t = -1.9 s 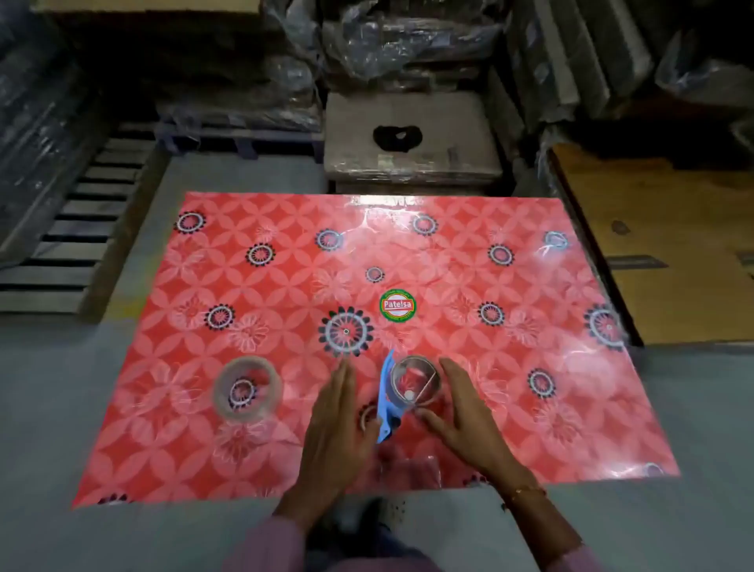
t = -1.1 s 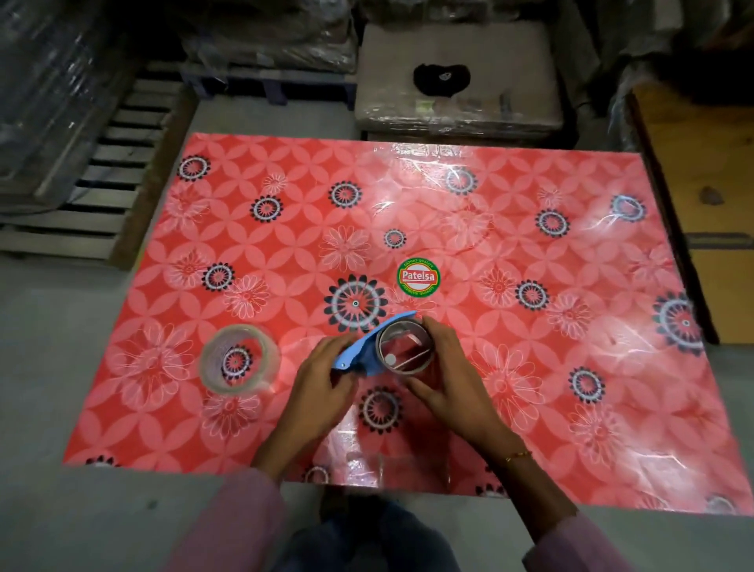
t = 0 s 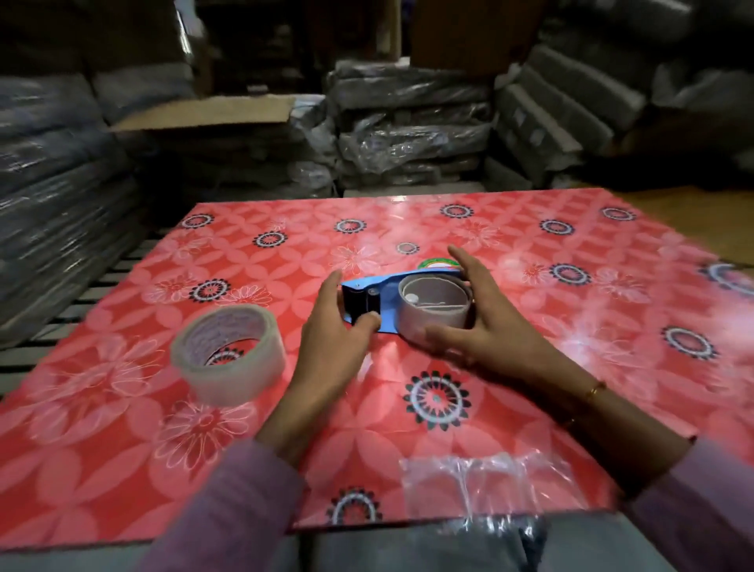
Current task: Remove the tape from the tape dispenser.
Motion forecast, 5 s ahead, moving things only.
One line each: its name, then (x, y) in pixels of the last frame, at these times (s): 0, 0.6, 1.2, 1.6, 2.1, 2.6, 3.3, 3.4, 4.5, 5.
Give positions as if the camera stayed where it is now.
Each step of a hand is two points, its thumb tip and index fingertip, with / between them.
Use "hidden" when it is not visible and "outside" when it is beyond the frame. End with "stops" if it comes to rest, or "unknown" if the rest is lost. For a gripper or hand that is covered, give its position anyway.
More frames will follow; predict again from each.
blue tape dispenser: (394, 303) (397, 304) (402, 300) (411, 309) (409, 309) (407, 307) (393, 299) (393, 301) (396, 296) (405, 295)
nearly empty tape roll: (434, 309) (438, 321) (445, 316) (460, 304) (459, 312) (454, 314) (440, 322) (442, 323) (477, 301) (496, 340)
left hand: (370, 317)/(340, 270) (358, 296)/(346, 274) (367, 280)/(365, 262) (377, 277)/(380, 275) (405, 305)/(387, 289) (408, 320)/(385, 299) (394, 311)/(363, 299) (396, 313)/(365, 301) (394, 315)/(363, 296) (408, 317)/(410, 305)
right hand: (422, 336)/(447, 245) (424, 344)/(455, 253) (439, 323)/(461, 256) (480, 268)/(444, 293) (461, 296)/(463, 288) (456, 326)/(466, 244) (427, 351)/(442, 281) (429, 349)/(444, 286) (465, 324)/(495, 263) (543, 310)/(492, 314)

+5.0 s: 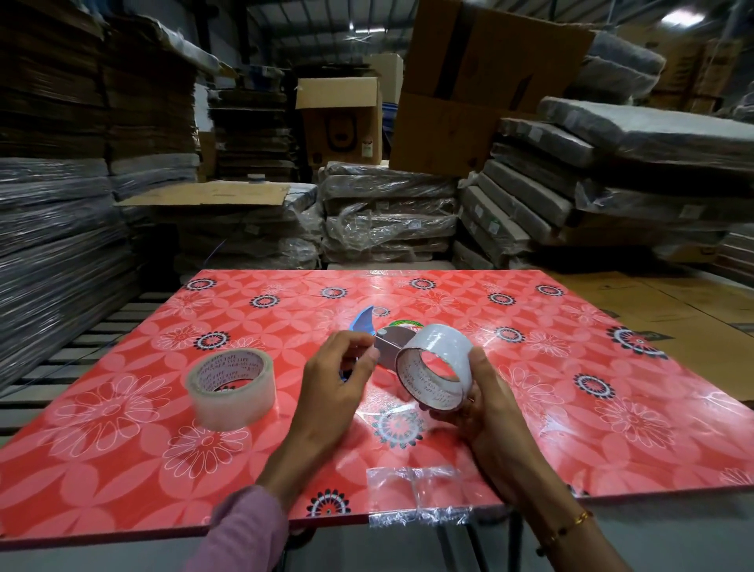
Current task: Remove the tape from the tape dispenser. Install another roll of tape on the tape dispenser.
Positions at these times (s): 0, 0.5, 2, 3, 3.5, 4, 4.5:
nearly empty tape roll: (435, 368) (403, 390) (418, 387) (536, 392) stops
full roll of clear tape: (231, 388) (231, 388) (231, 388) (231, 388) (231, 388) (234, 381) (296, 384)
left hand: (375, 354)/(377, 346) (393, 392)/(387, 361) (401, 413)/(381, 350) (378, 400)/(383, 384) (319, 376)/(331, 367) (270, 398)/(178, 344) (306, 420)/(252, 347)
right hand: (467, 348)/(438, 355) (424, 390)/(422, 354) (411, 416)/(435, 348) (525, 406)/(565, 361) (409, 402)/(412, 361) (352, 404)/(355, 363) (350, 409)/(353, 368)

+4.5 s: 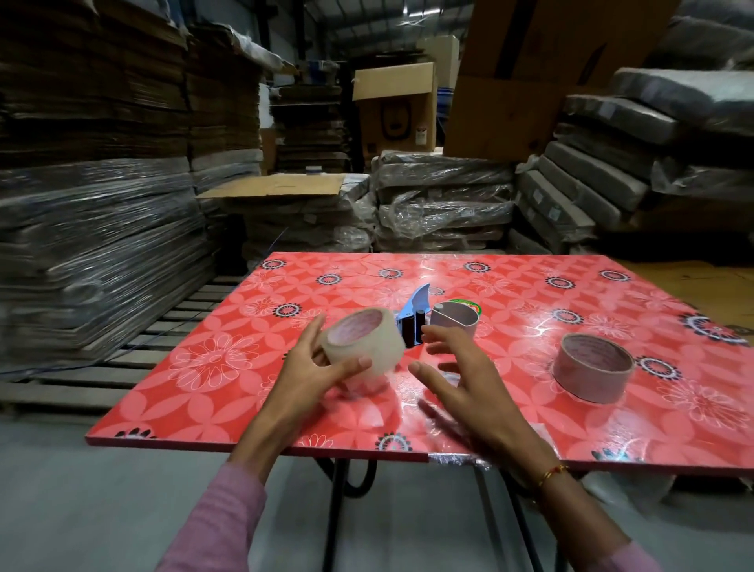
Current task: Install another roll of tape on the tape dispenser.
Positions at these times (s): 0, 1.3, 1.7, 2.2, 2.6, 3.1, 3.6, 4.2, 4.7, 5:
full roll of clear tape: (364, 346) (409, 351) (400, 354) (409, 356) (413, 349) (414, 353) (413, 353) (413, 355) (405, 342) (420, 348)
left hand: (377, 371)/(328, 312) (390, 344)/(381, 330) (368, 337)/(373, 330) (383, 336)/(391, 326) (387, 355)/(399, 319) (406, 368)/(414, 360) (409, 366)/(414, 359) (412, 368)/(417, 360) (383, 337)/(387, 346) (411, 353)/(397, 335)
right hand: (414, 365)/(417, 331) (427, 385)/(426, 315) (413, 388)/(416, 328) (425, 361)/(429, 344) (436, 349)/(420, 328) (447, 369)/(423, 353) (427, 373)/(417, 363) (438, 368)/(419, 363) (415, 366)/(425, 318) (416, 378)/(429, 311)

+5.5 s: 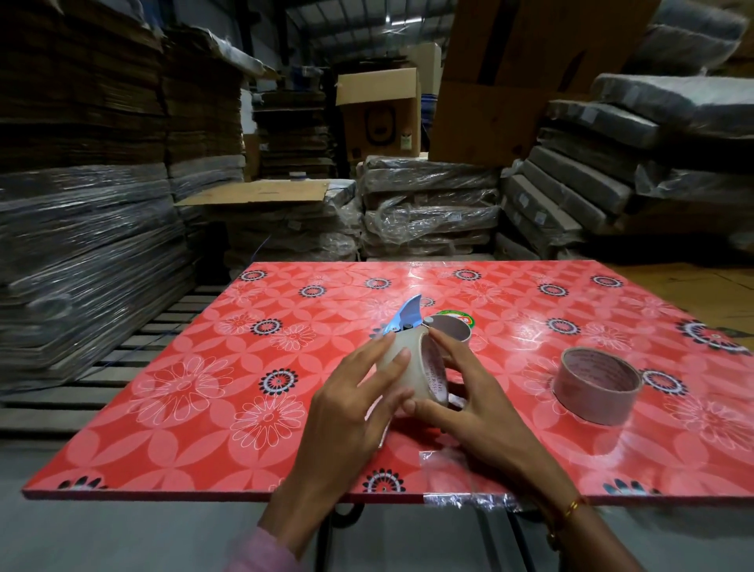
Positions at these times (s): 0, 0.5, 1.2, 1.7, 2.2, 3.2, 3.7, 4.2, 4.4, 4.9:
full roll of clear tape: (415, 369) (420, 384) (419, 388) (420, 386) (421, 387) (418, 386) (416, 386) (417, 386) (420, 383) (420, 381)
left hand: (404, 386)/(406, 347) (378, 377)/(384, 349) (371, 381)/(392, 378) (372, 381)/(393, 374) (378, 383)/(393, 369) (375, 369)/(390, 355) (378, 367)/(375, 383) (376, 378)/(382, 384) (384, 379)/(379, 382) (379, 372)/(381, 388)
right hand: (406, 407)/(421, 332) (415, 399)/(428, 337) (419, 395)/(432, 336) (421, 391)/(431, 334) (423, 388)/(430, 338) (417, 388)/(432, 337) (411, 393)/(427, 339) (408, 396)/(430, 339) (414, 389)/(435, 337) (419, 381)/(435, 336)

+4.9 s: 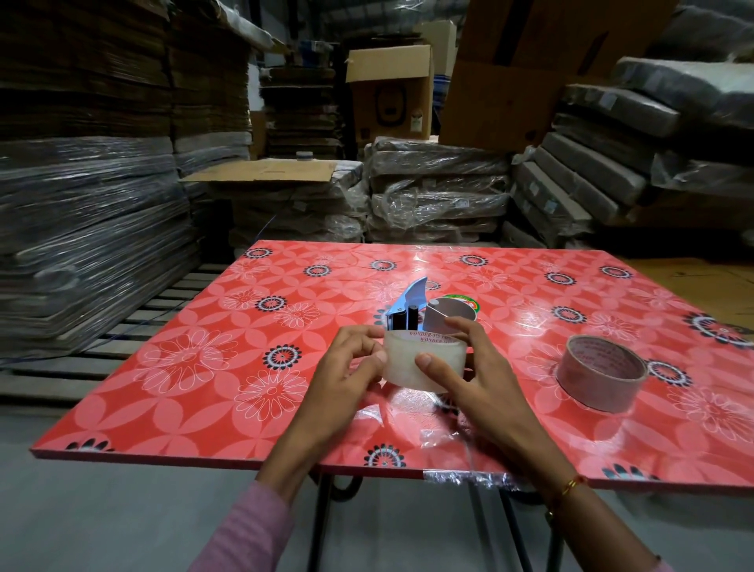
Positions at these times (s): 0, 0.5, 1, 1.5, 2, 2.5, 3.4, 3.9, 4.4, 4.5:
full roll of clear tape: (424, 361) (438, 348) (436, 351) (435, 352) (443, 347) (446, 350) (434, 355) stops
left hand: (383, 350)/(384, 367) (401, 320)/(405, 331) (392, 319)/(398, 332) (394, 328)/(400, 333) (411, 330)/(406, 343) (408, 345)/(411, 354) (382, 344)/(390, 348) (378, 344)/(386, 342) (375, 348)/(382, 348) (376, 350)/(383, 348)
right hand: (423, 360)/(441, 318) (443, 340)/(447, 324) (439, 345)/(453, 316) (440, 345)/(464, 303) (444, 342)/(459, 314) (453, 333)/(460, 318) (435, 339)/(442, 340) (436, 346)/(439, 341) (441, 341)/(439, 337) (440, 341)/(440, 343)

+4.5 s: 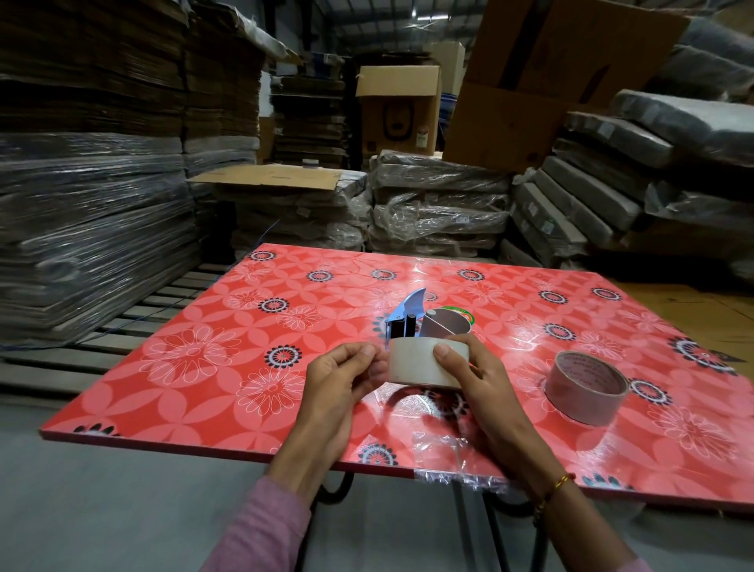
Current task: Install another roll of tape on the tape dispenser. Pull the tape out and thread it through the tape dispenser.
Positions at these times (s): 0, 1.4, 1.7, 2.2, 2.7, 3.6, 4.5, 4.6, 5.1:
blue tape dispenser: (418, 321) (416, 318) (416, 331) (405, 358) stops
full roll of clear tape: (428, 362) (524, 352) (514, 359) (455, 347) (443, 369) (436, 368) (430, 369) (433, 370) (438, 370)
left hand: (374, 353)/(382, 352) (408, 332)/(406, 288) (401, 341)/(408, 313) (388, 373)/(403, 341) (392, 376)/(402, 341) (396, 377)/(386, 315) (401, 375)/(385, 325) (398, 376)/(386, 320) (430, 412)/(437, 368)
right hand: (436, 347)/(435, 350) (525, 357)/(523, 373) (508, 380)/(528, 379) (461, 377)/(480, 355) (445, 388)/(466, 373) (400, 341)/(396, 332) (413, 319)/(408, 317) (416, 323)/(406, 318) (405, 325)/(400, 327)

